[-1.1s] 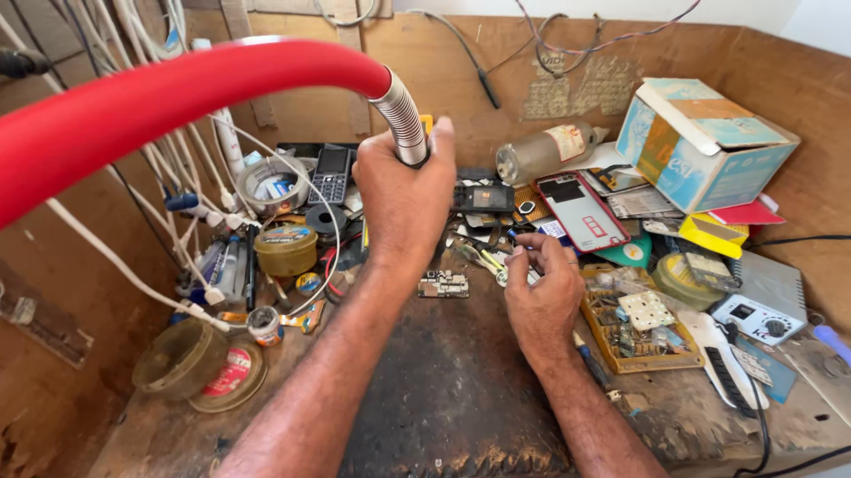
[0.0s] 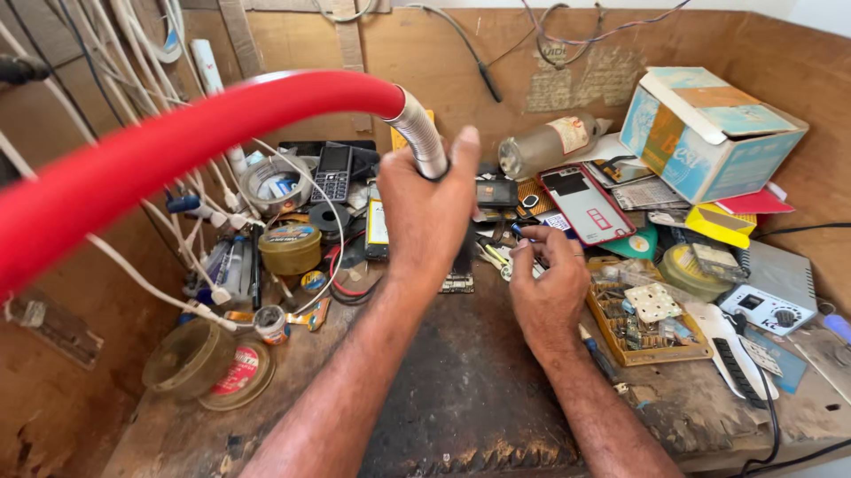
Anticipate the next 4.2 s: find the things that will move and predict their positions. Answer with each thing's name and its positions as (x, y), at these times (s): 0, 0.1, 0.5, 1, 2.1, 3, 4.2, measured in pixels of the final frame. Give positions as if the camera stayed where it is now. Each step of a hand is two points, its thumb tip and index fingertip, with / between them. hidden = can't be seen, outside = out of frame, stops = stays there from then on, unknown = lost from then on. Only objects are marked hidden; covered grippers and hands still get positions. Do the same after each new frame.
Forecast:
hot air gun with red hose: (429, 157) (414, 153) (420, 153) (413, 153) (376, 161) (393, 151) (390, 164)
left hand: (466, 130)/(462, 182) (458, 128)/(457, 183) (462, 124)/(462, 177) (458, 130)/(456, 181) (416, 139)/(413, 185) (438, 130)/(440, 178) (435, 137)/(437, 184)

